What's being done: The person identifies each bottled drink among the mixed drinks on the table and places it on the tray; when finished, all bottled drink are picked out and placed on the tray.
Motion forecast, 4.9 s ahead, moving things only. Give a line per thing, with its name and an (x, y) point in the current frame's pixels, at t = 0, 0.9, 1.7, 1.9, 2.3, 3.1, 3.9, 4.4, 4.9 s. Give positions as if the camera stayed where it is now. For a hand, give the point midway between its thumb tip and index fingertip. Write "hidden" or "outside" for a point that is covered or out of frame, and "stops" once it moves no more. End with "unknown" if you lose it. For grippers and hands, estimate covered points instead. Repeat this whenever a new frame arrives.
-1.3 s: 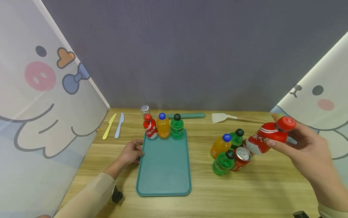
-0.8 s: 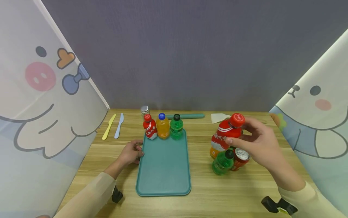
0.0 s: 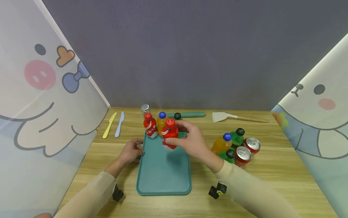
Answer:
red drink bottle: (170, 134) (153, 137) (147, 136) (147, 136) (147, 136) (148, 139) stops
right hand: (168, 133) (150, 134) (144, 135) (144, 135) (144, 137) (152, 146) (190, 146) (229, 149) (239, 159)

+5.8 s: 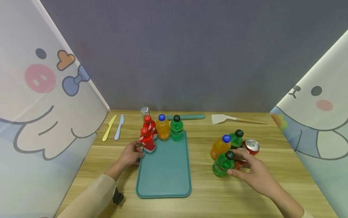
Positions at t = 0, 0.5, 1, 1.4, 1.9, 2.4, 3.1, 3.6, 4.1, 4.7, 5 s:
green soda bottle: (223, 164) (221, 166) (218, 166) (218, 166) (218, 166) (214, 163) (190, 146) (173, 141) (167, 142) (163, 142) (162, 142)
right hand: (231, 164) (227, 168) (223, 168) (222, 167) (222, 167) (219, 163) (192, 144) (173, 138) (165, 138) (160, 138) (159, 137)

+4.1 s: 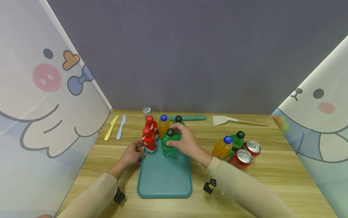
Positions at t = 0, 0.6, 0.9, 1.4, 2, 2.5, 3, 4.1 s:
right hand: (166, 138) (161, 138) (160, 136) (160, 136) (164, 139) (185, 138) (220, 135) (243, 138)

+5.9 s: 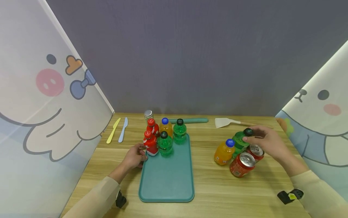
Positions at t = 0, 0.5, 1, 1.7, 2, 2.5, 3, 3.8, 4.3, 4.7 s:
green soda bottle: (241, 140) (246, 131) (245, 120) (204, 129) (192, 135) (183, 142) (180, 144) stops
right hand: (249, 136) (258, 124) (257, 110) (208, 120) (194, 128) (182, 135) (179, 137) (180, 140) (193, 143) (213, 143)

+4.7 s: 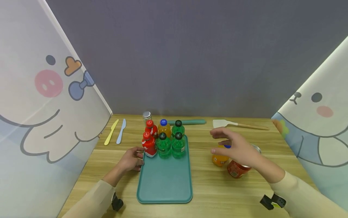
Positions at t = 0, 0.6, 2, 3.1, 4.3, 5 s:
orange soda bottle: (221, 156) (221, 156) (222, 153) (221, 147) (170, 163) (164, 162)
right hand: (212, 143) (230, 146) (227, 148) (222, 140) (164, 157) (157, 157)

